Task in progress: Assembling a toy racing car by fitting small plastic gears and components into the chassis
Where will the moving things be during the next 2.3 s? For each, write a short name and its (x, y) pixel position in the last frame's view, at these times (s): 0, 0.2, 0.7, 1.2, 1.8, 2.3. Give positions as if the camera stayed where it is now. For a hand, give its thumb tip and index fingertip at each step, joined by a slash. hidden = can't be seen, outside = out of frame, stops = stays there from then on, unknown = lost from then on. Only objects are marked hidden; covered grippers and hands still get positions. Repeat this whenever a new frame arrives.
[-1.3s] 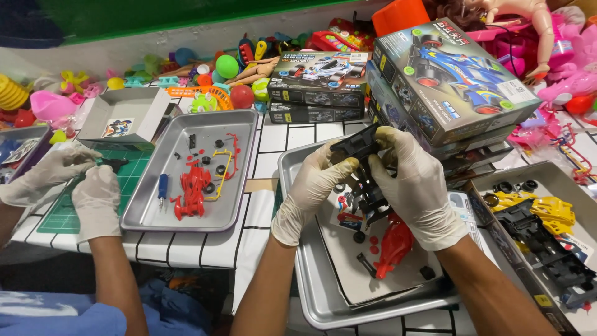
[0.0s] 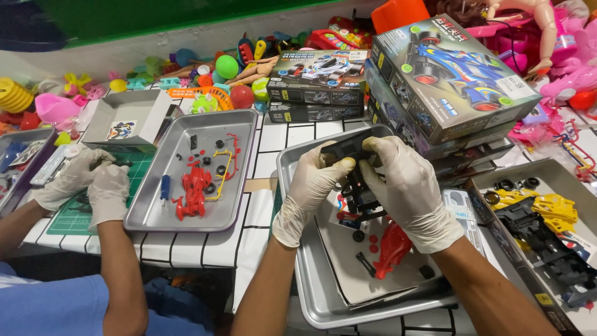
left hand: (354, 163)/(348, 154) (353, 163)/(348, 155) (344, 159)/(347, 151) (344, 157)/(347, 148) (346, 154)/(347, 146) (349, 153)/(356, 145)

